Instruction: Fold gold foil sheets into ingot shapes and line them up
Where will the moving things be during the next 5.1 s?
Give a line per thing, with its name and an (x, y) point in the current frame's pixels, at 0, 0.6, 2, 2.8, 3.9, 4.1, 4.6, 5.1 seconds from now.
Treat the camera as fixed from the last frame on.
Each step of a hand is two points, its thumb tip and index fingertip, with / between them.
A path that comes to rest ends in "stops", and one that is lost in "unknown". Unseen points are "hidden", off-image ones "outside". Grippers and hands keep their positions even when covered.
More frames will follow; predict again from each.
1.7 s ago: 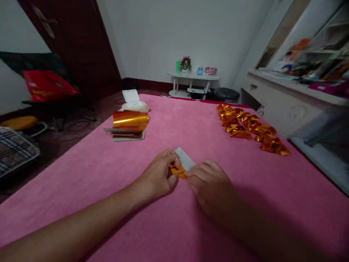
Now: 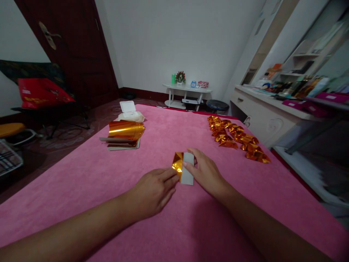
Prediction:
left hand: (175, 189)/(182, 180) (177, 188)/(182, 184) (175, 186)/(185, 183) (182, 177)/(181, 175) (180, 173)/(179, 177) (179, 173)/(179, 176) (177, 169)/(180, 172) (177, 169)/(178, 172)
right hand: (188, 161)/(188, 150) (193, 175)/(186, 175) (188, 176)/(185, 173) (187, 175)/(185, 177) stops

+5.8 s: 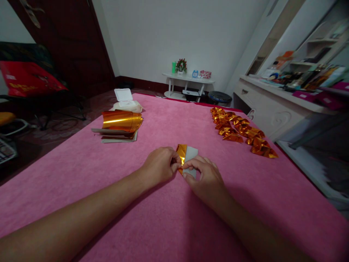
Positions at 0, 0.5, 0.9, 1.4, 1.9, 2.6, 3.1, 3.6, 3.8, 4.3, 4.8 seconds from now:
left hand: (178, 165)/(179, 165) (176, 166)/(178, 166) (177, 168)/(179, 166) (177, 168)/(179, 167) (180, 171)/(183, 170) (179, 181)/(186, 176) (182, 183)/(187, 178) (180, 185)/(187, 175) (178, 185)/(187, 176) (178, 187)/(187, 177) (177, 188)/(188, 176)
right hand: (186, 174)/(183, 170) (188, 174)/(179, 170) (189, 173)/(179, 171) (194, 175)/(181, 178) (200, 177)/(190, 175) (199, 181)/(185, 173) (189, 170)/(185, 169) (188, 167)/(186, 161) (189, 166)/(187, 161) (188, 167)/(187, 160) (190, 165)/(185, 159)

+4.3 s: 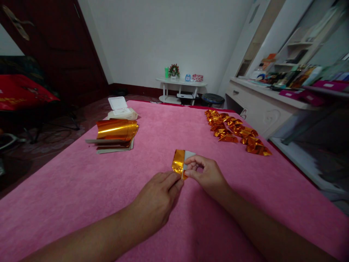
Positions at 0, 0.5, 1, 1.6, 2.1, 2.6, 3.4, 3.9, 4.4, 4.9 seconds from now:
gold foil sheet with grey backing: (183, 164) (183, 163) (183, 163) (184, 164) (185, 161) (183, 162) (185, 161) (182, 157) (178, 154) (168, 175)
left hand: (177, 193)/(186, 182) (177, 195)/(187, 181) (177, 196)/(189, 182) (178, 196)/(189, 184) (180, 200)/(188, 189) (179, 197)/(189, 185) (173, 160)/(170, 166) (171, 156)/(174, 152) (176, 161)/(172, 152) (163, 168)/(178, 160)
right hand: (187, 172)/(185, 165) (188, 169)/(183, 164) (189, 168)/(184, 166) (194, 196)/(192, 171) (177, 209)/(179, 169) (184, 205)/(183, 171) (184, 182)/(176, 174) unknown

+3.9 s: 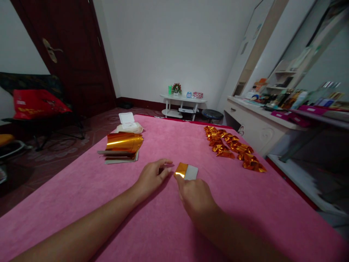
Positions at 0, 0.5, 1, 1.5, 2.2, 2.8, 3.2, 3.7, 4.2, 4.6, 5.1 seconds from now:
gold foil sheet with grey backing: (182, 170) (179, 167) (169, 187) (179, 190) (181, 188) (181, 186) (181, 186) (181, 186) (180, 189) (179, 189) (177, 187)
left hand: (172, 169)/(175, 165) (177, 174)/(173, 165) (165, 180)/(178, 172) (177, 179)/(180, 177) (179, 208)/(188, 196) (182, 201)/(183, 202) (179, 200)/(185, 200) (177, 200)/(184, 199) (180, 204)/(185, 205) (172, 202)/(176, 200) (174, 207)/(175, 205)

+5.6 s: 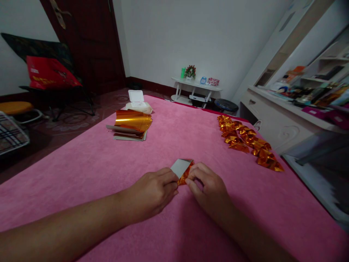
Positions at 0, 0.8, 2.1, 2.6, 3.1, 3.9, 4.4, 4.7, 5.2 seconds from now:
left hand: (178, 190)/(179, 192) (176, 189)/(177, 190) (177, 191)/(183, 188) (180, 189)/(176, 193) (179, 195)/(182, 191) (165, 179)/(181, 183) (167, 182)/(178, 183) (166, 180)/(180, 181) (165, 174)/(181, 177)
right hand: (192, 180)/(191, 185) (193, 179)/(193, 184) (191, 178)/(189, 182) (191, 177)/(188, 181) (194, 177)/(190, 181) (185, 186)/(182, 189) (178, 192)/(170, 186) (185, 192)/(179, 191) (181, 180)/(177, 184)

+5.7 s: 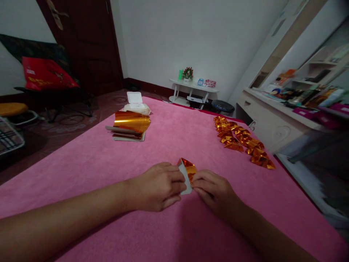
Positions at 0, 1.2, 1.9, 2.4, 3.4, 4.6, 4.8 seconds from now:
left hand: (182, 199)/(185, 192) (186, 185)/(191, 188) (187, 180)/(185, 183) (187, 181)/(183, 181) (190, 184)/(185, 180) (192, 184)/(196, 183) (192, 184)/(197, 184)
right hand: (199, 188)/(193, 192) (201, 190)/(193, 191) (200, 190)/(198, 187) (200, 189)/(196, 186) (200, 191)/(198, 188) (198, 190)/(194, 188) (197, 190)/(188, 187)

